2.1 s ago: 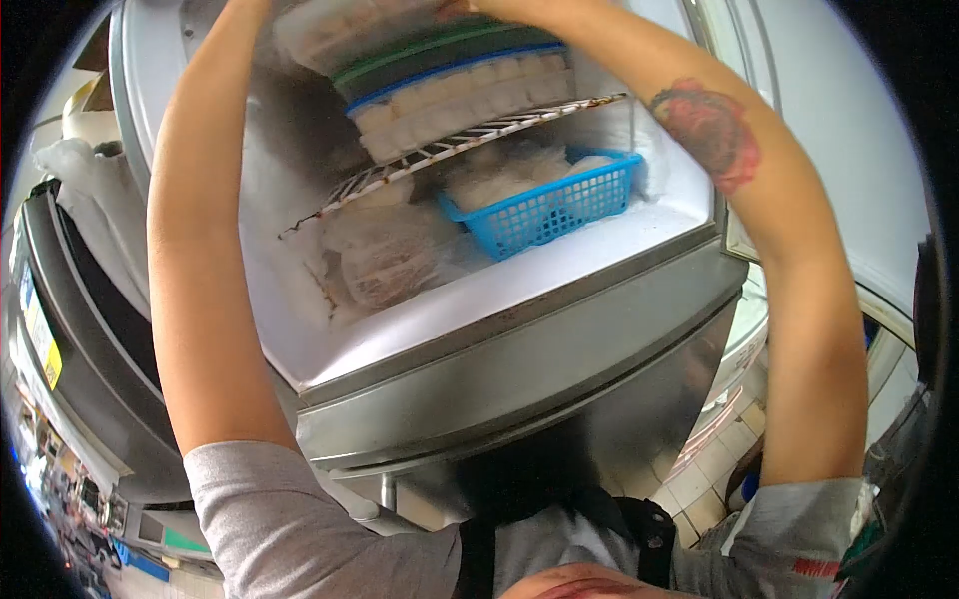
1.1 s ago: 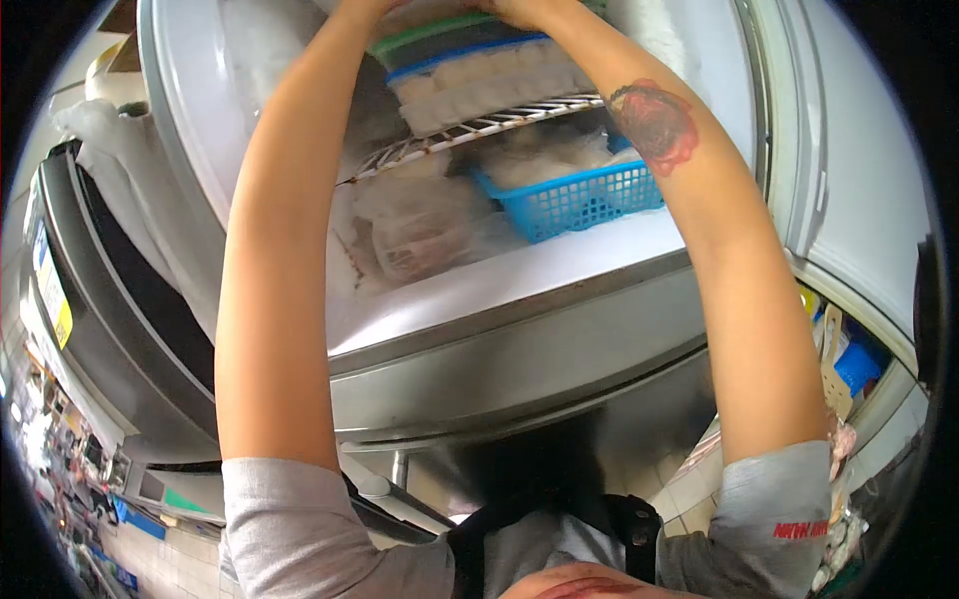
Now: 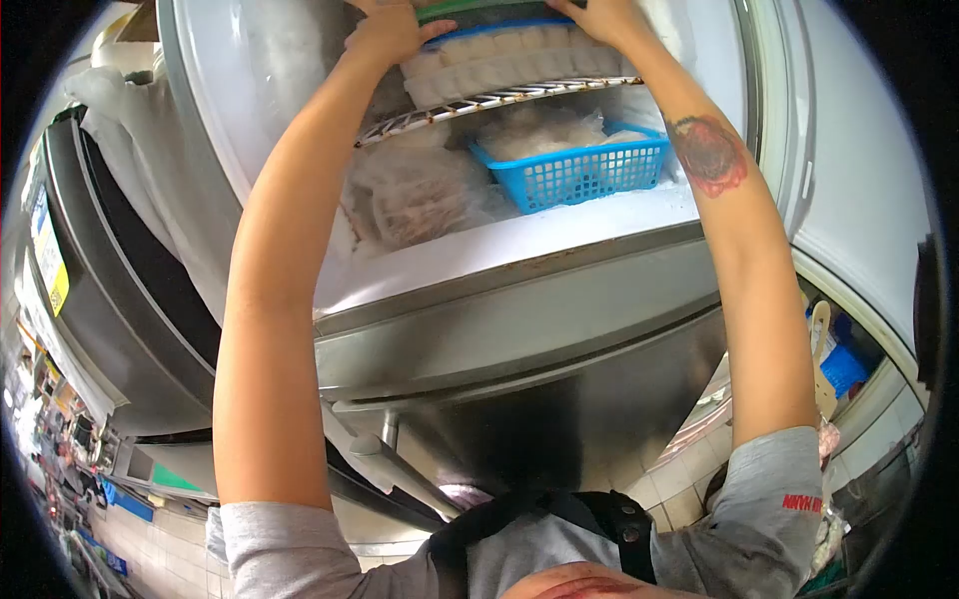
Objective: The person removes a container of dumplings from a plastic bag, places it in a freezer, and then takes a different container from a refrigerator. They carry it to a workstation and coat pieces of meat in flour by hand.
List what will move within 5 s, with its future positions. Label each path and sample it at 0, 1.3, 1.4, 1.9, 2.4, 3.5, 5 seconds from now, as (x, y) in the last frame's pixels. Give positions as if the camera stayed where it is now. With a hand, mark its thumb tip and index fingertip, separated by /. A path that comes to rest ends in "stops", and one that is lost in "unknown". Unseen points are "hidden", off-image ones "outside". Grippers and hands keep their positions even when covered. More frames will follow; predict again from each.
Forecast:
green-lidded dark container: (494, 13) (481, 13) (479, 13) (465, 17) (418, 22) hidden (457, 21)
blue-lidded container of dumplings: (509, 60) (509, 60) (509, 60) (509, 60) (457, 80) (525, 74) (513, 44)
left hand: (448, 23)/outside (426, 26)/outside (410, 18)/outside (358, 23)/(354, 28) (339, 106)/(337, 107) (357, 112)/(354, 90) (398, 22)/outside
right hand: outside (537, 7)/outside (547, 12)/outside outside (494, 16)/outside (484, 57)/outside (478, 44)/outside

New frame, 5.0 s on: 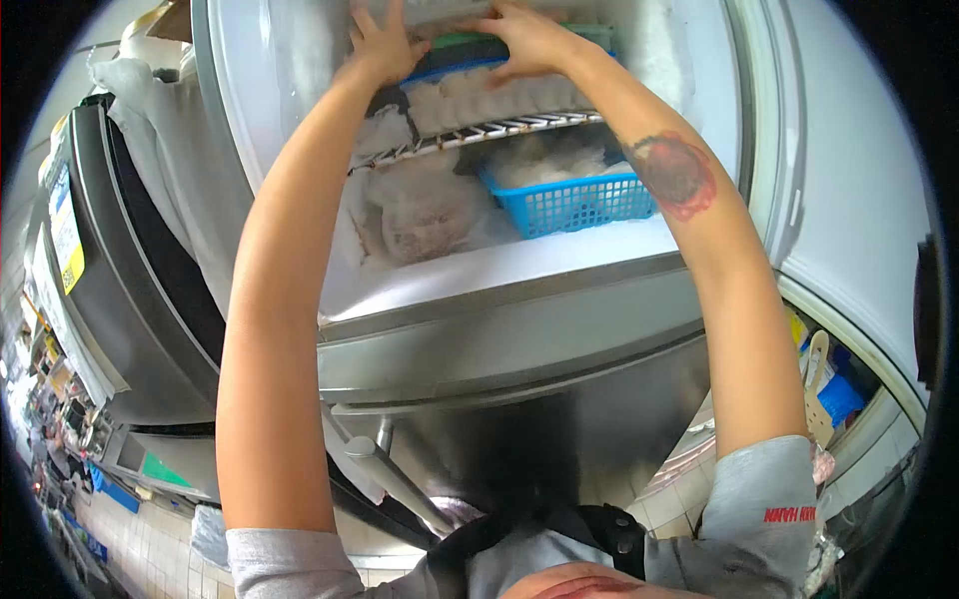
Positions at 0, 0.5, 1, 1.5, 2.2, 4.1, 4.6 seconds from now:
clear lidded container of dumplings: (457, 25) (502, 17) (502, 17) (502, 17) (502, 17) hidden hidden
green-lidded dark container: (472, 49) (515, 42) (515, 42) (515, 42) (515, 42) hidden hidden
frosty clear plastic container: hidden outside outside (629, 20) (658, 48) hidden outside
long translucent white lidded container: hidden (393, 2) (393, 2) outside outside hidden outside
left hand: (416, 47)/(384, 1) (461, 75)/(398, 12) unknown
right hand: (489, 75)/(464, 22) outside unknown

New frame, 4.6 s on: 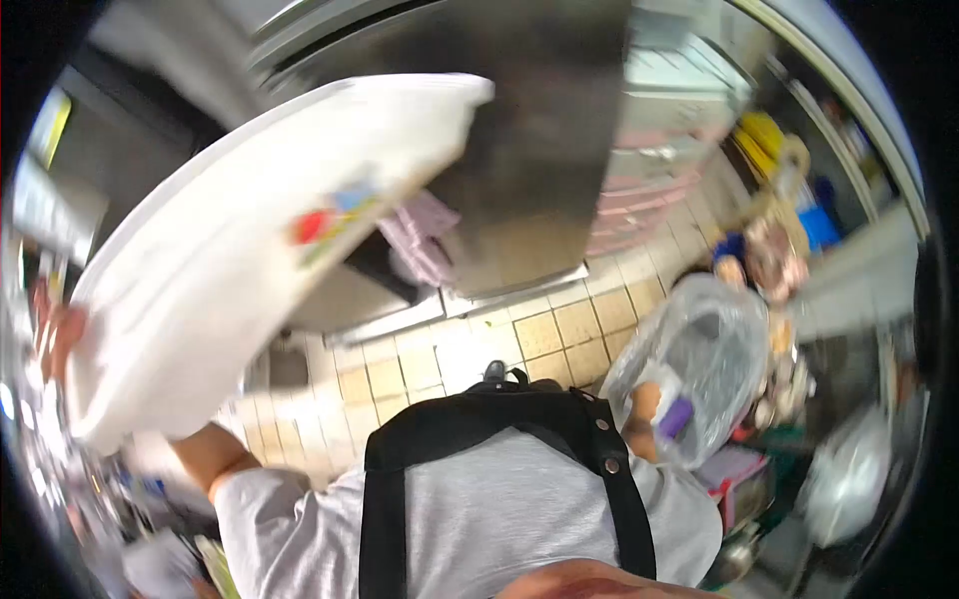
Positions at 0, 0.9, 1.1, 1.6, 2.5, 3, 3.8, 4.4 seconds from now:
long translucent white lidded container: (262, 240) (258, 392) (228, 395) (179, 369) (188, 390) (207, 368) (262, 256) (319, 220)
dark refrigerator door: hidden (255, 224) (255, 224) (255, 224) (236, 289) (239, 331) (342, 341) (388, 349)
left hand: (102, 294)/(66, 299) (213, 454)/(186, 443) (202, 459)/(218, 443) (191, 416)/(200, 403) (185, 416)/(194, 408) (194, 390)/(203, 376) (247, 273)/(254, 267) (296, 231)/(300, 229)
right hand: (636, 390)/(647, 385) (257, 347)/(251, 345) (230, 344)/(226, 343) (158, 329)/(158, 318) (122, 318)/(120, 301) (132, 443)/(142, 412) (254, 548)/(274, 537) outside/(356, 595)

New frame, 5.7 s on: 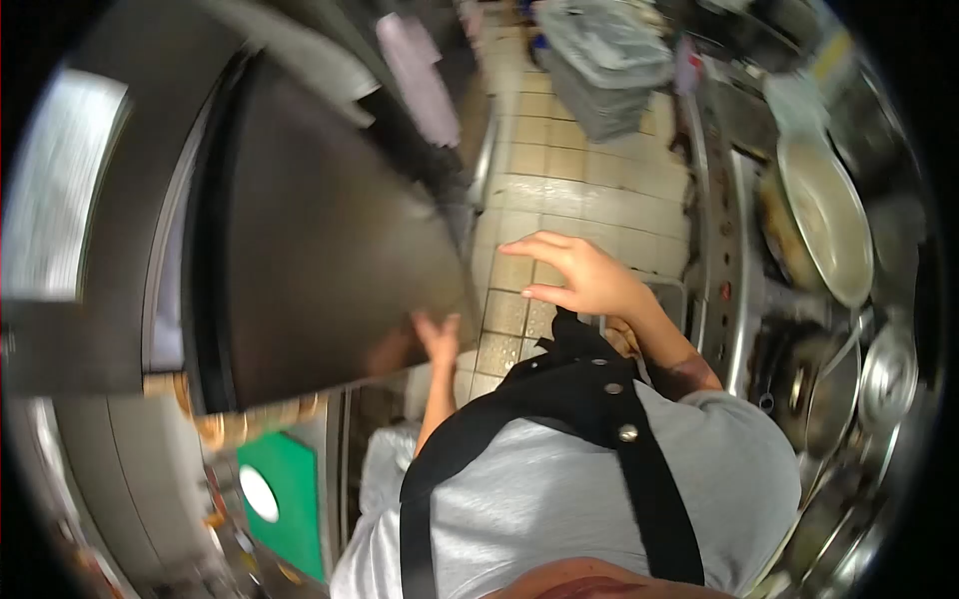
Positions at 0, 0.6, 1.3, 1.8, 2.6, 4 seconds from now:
frosty clear plastic container: hidden (608, 55) (608, 55) (608, 55) (608, 55) (592, 27)
dark refrigerator door: (330, 255) (305, 225) (305, 225) hidden hidden hidden
left hand: (453, 319)/(425, 312) (353, 260)/(320, 299) (428, 66)/(434, 72) outside outside outside/(557, 7)
right hand: (532, 296)/(509, 251) (674, 200)/(674, 177) (634, 64)/(627, 52) (660, 23)/(657, 18) (646, 40)/(645, 43) (593, 26)/(591, 33)

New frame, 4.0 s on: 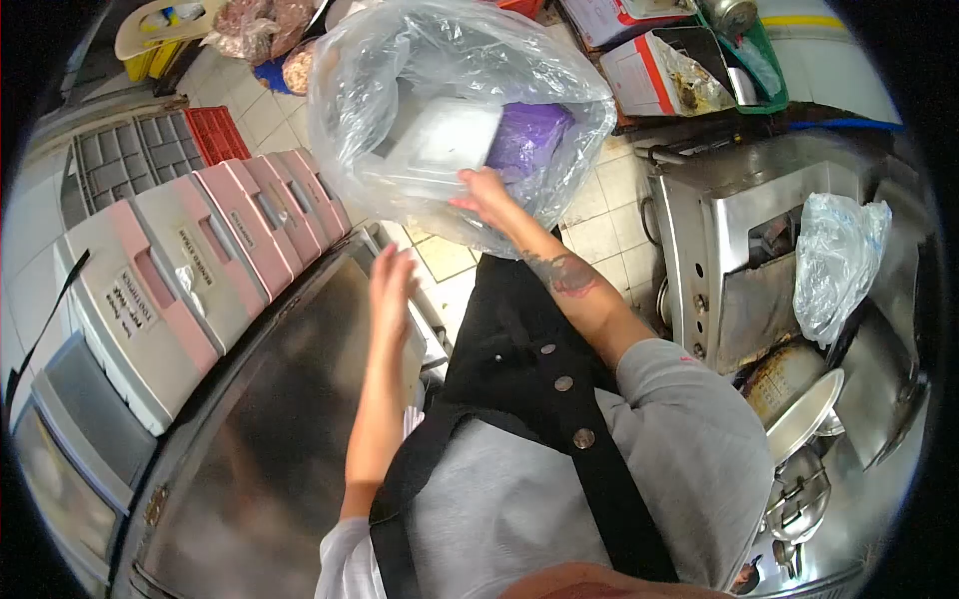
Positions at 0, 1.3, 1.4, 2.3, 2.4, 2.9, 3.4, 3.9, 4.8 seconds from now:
frosty clear plastic container: (447, 139) (429, 102) (429, 102) (429, 102) (429, 102) (429, 102) (429, 102) (428, 107) (421, 107)
white container with green speck: hidden (511, 132) (511, 132) (518, 137) (516, 134) (534, 85) (609, 104) stops
purple container with teal lid: (530, 138) (490, 189) (484, 197) (499, 195) (501, 193) (517, 191) (518, 149) (507, 148) (507, 148)
left hand: (395, 253)/(385, 245) (478, 139)/(476, 138) (488, 150)/(489, 153) (473, 196)/(481, 173) (473, 197)/(484, 175) (484, 182)/(495, 158) (517, 115)/(503, 106) (403, 133)/(421, 130) (415, 134)/(420, 135)
right hand: (459, 169)/(458, 169) (489, 194)/(494, 177) (483, 201)/(488, 187) (541, 131)/(542, 127) (528, 123)/(527, 118) (605, 94)/(618, 98) (646, 151)/(645, 166) (632, 155)/(626, 154) (627, 159)/(619, 159)

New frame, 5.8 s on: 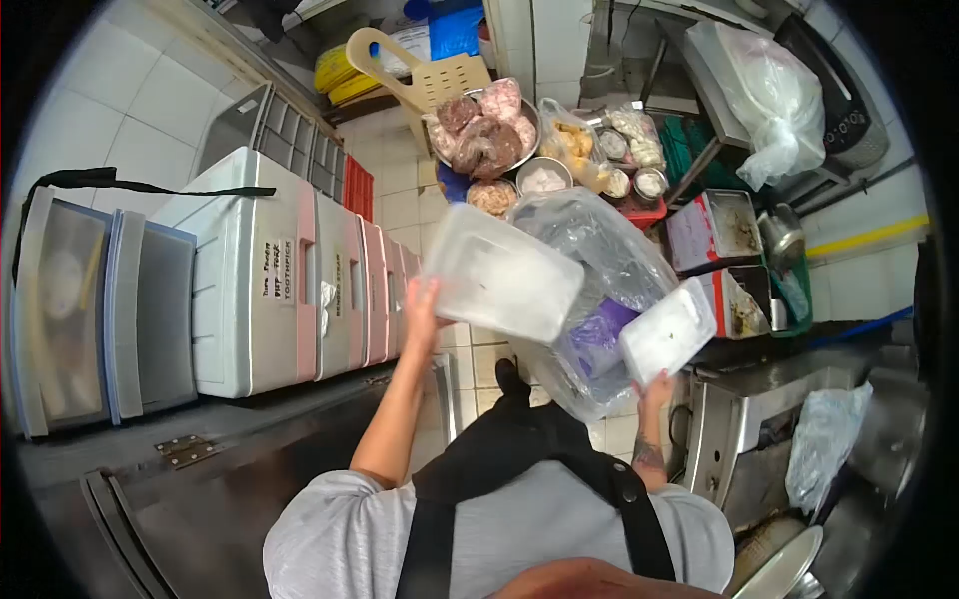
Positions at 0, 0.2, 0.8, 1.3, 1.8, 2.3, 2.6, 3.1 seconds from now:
frosty clear plastic container: (502, 276) (430, 226) (396, 105) (363, 33) (375, 4) (394, 3) (399, 12) (398, 12)
white container with green speck: (668, 332) (635, 334) (538, 192) (476, 103) (474, 105) (473, 96) (481, 103) (486, 98)
left hand: (444, 283)/(436, 278) (368, 260)/(372, 256) (339, 113)/(346, 125) (316, 32)/(323, 43) outside/(343, 6) outside/(376, 1) outside/(379, 4) outside/(381, 9)
right hand: (665, 368)/(658, 369) (644, 378)/(638, 378) (559, 232)/(558, 239) (485, 132)/(490, 142) (474, 126)/(487, 132) (441, 114)/(447, 123) (446, 113)/(452, 125) (448, 101)/(454, 111)

